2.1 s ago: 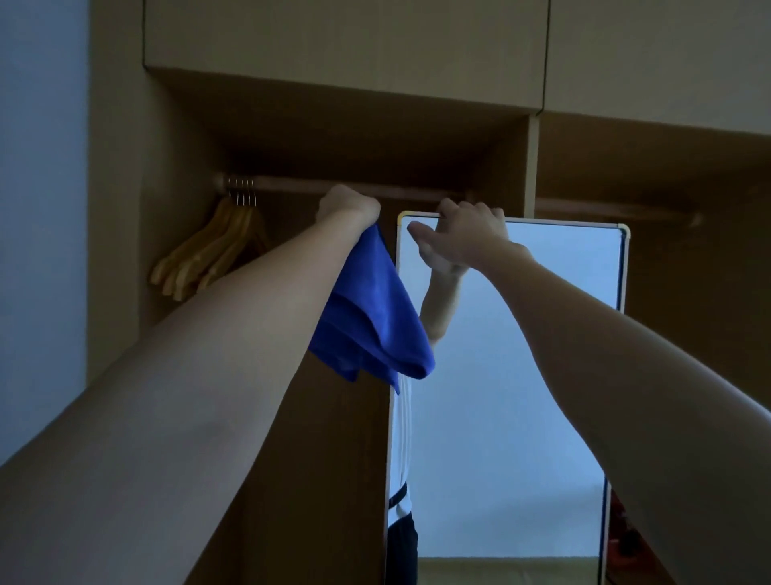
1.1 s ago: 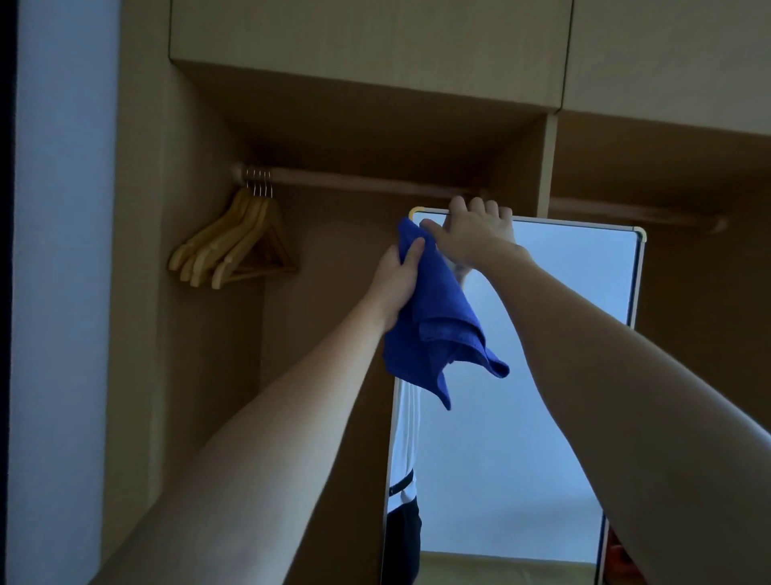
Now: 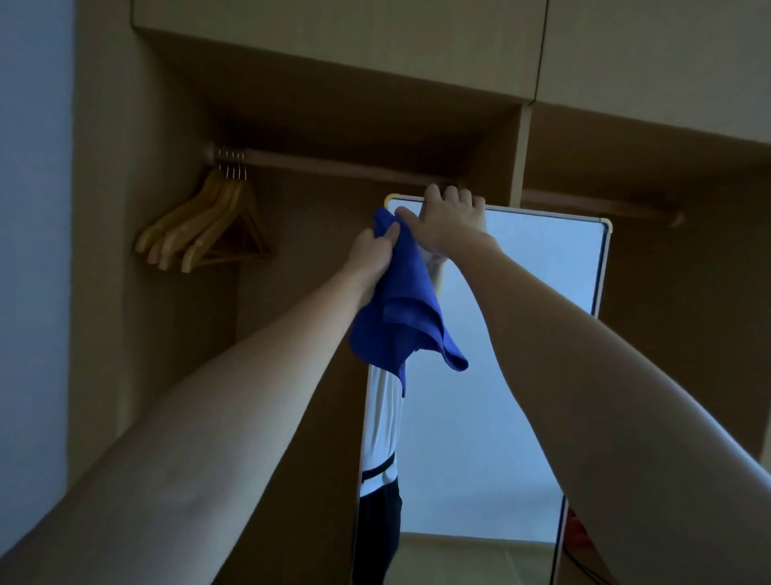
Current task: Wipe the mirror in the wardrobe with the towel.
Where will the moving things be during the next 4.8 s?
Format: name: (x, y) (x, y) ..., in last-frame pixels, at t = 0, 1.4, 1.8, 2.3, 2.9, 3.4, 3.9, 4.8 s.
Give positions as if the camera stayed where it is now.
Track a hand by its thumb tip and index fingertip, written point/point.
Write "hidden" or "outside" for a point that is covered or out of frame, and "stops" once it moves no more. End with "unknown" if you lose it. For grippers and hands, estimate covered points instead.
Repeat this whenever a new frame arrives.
blue towel: (401, 306) (404, 323) (397, 356) (400, 361) (401, 366) (399, 341) (388, 347) (401, 339)
left hand: (395, 226)/(398, 234) (394, 241)/(401, 254) (391, 273)/(396, 288) (388, 284)/(395, 293) (387, 285)/(394, 295) (393, 258)/(400, 271) (393, 266)/(392, 279) (397, 253)/(403, 265)

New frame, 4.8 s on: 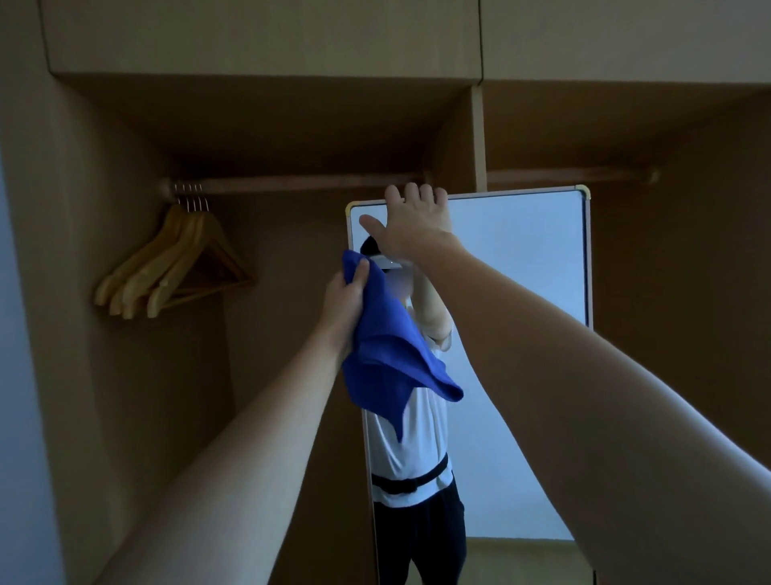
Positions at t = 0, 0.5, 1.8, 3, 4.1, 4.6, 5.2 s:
blue towel: (389, 347) (394, 401) (398, 437) (393, 408) (394, 488) (398, 445) (396, 426)
left hand: (369, 259)/(379, 270) (375, 313)/(379, 326) (373, 350)/(383, 358) (375, 317)/(381, 325) (383, 399)/(385, 406) (372, 360)/(373, 360) (373, 342)/(378, 343)
right hand: (366, 217)/(394, 188) (357, 220)/(394, 191) (345, 248)/(395, 191) (341, 267)/(354, 265) (347, 282)/(356, 283) (345, 288)/(355, 282) (345, 291)/(358, 286)

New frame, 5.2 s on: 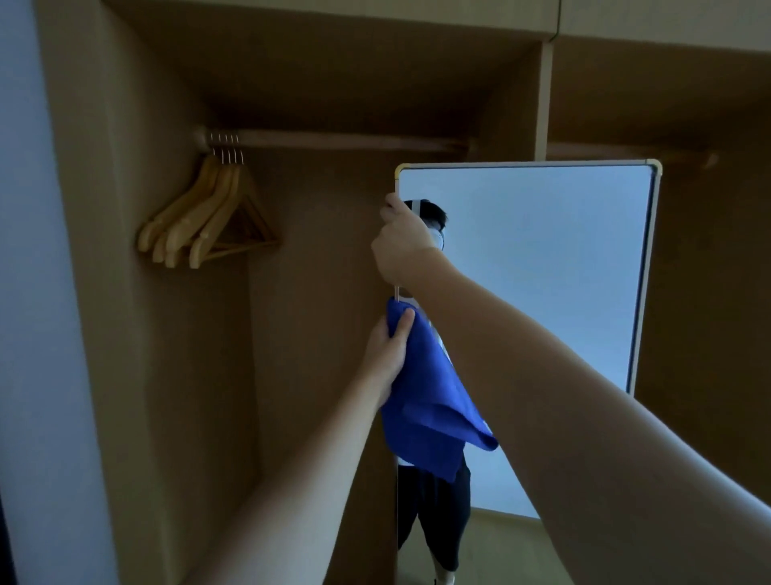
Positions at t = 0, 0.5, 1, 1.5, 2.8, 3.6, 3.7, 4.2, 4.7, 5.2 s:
blue towel: (429, 396) (420, 432) (426, 455) (431, 409) (417, 463) (426, 461) (432, 467) (416, 501) (429, 547) (431, 522)
left hand: (412, 311)/(414, 313) (414, 345)/(416, 360) (420, 371)/(410, 372) (416, 325)/(417, 321) (423, 378)/(418, 385) (420, 380)/(418, 373) (417, 386)/(413, 375) (423, 420)/(417, 419) (429, 462)/(424, 463) (424, 443)/(421, 441)
right hand: (386, 257)/(398, 253) (386, 257)/(393, 248) (388, 259)/(397, 256) (388, 262)/(397, 254) (390, 292)/(393, 277) (387, 325)/(391, 323) (398, 341)/(396, 338) (389, 356)/(392, 356) (394, 375)/(396, 371) (392, 377)/(398, 379)

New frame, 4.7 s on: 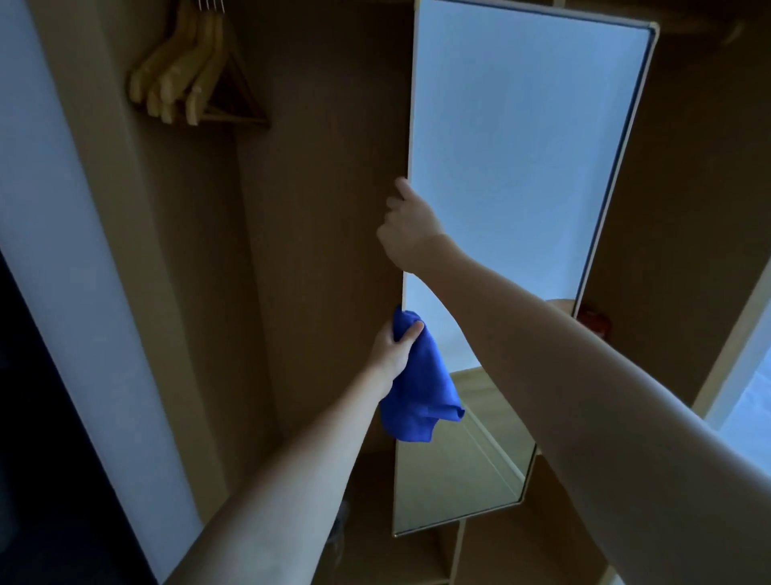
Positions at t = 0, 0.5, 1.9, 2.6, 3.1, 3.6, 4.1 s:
blue towel: (420, 381) (423, 364) (423, 362) (425, 370) (410, 419) (417, 406) (415, 393)
left hand: (423, 319)/(418, 322) (419, 304)/(416, 304) (418, 295)/(421, 293) (415, 304)/(415, 293) (419, 362)/(411, 365) (420, 350)/(414, 352) (422, 336)/(416, 336)
right hand: (394, 243)/(395, 241) (392, 244)/(397, 249) (394, 268)/(401, 269) (393, 272)/(400, 273) (397, 283)/(401, 283) (397, 286)/(400, 287) (396, 287)/(401, 291)

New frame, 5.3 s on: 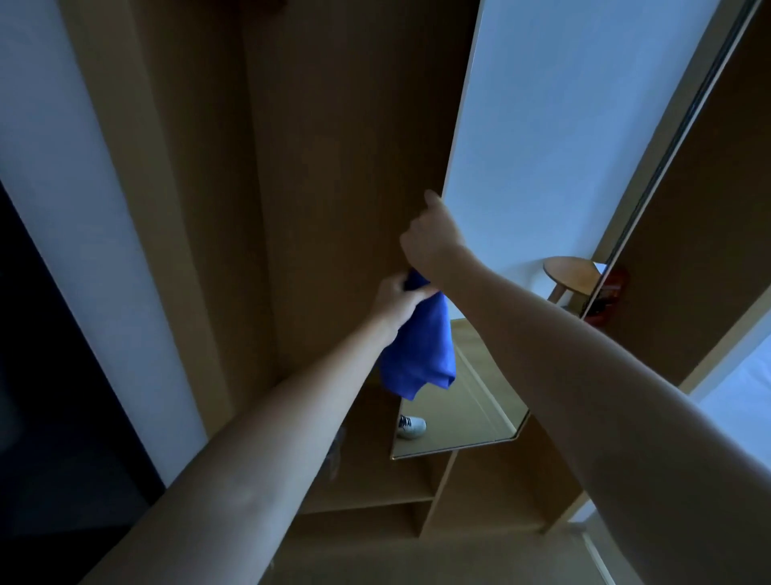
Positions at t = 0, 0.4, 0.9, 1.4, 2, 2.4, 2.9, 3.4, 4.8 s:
blue towel: (420, 343) (415, 386) (416, 385) (416, 374) (409, 376) (404, 403) (416, 386) (413, 408) (414, 417)
left hand: (438, 287)/(432, 283) (433, 341)/(422, 336) (434, 339)/(422, 333) (430, 332)/(423, 325) (429, 335)/(420, 324) (427, 363)/(411, 351) (432, 339)/(418, 328) (430, 371)/(418, 359) (426, 388)/(417, 373)
right hand: (415, 246)/(423, 251) (415, 251)/(419, 258) (413, 263)/(414, 270) (408, 282)/(414, 292) (415, 291)/(416, 304) (404, 285)/(403, 288) (469, 395)/(469, 396) (453, 396)/(448, 392) (447, 403)/(442, 400)

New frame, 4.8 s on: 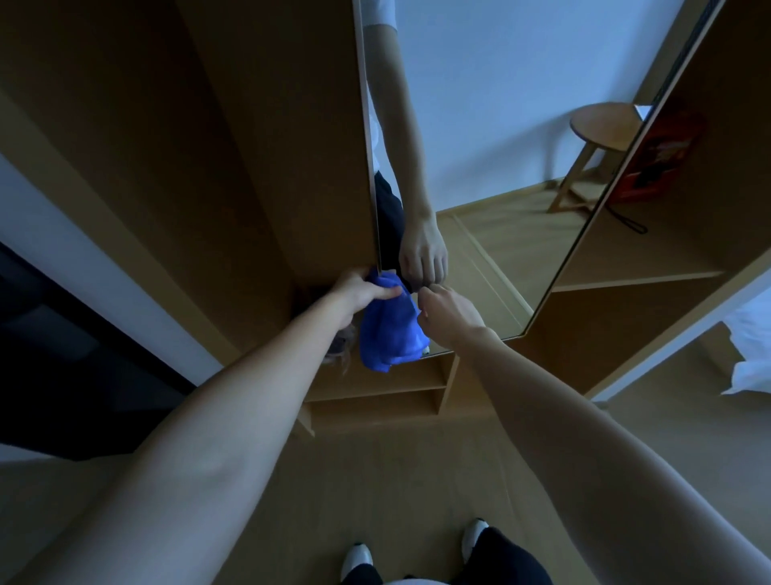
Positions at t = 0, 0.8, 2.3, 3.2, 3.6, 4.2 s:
blue towel: (390, 324) (393, 333) (396, 351) (399, 363) (398, 362) (395, 369)
left hand: (401, 293)/(395, 277) (406, 308)/(396, 295) (403, 332)/(385, 318) (405, 343)/(387, 336) (401, 344)/(387, 335) (397, 356)/(386, 350)
right hand: (428, 307)/(425, 304) (432, 317)/(430, 313) (424, 347)/(424, 343) (432, 356)/(429, 351) (435, 353)/(435, 350) (430, 368)/(430, 363)

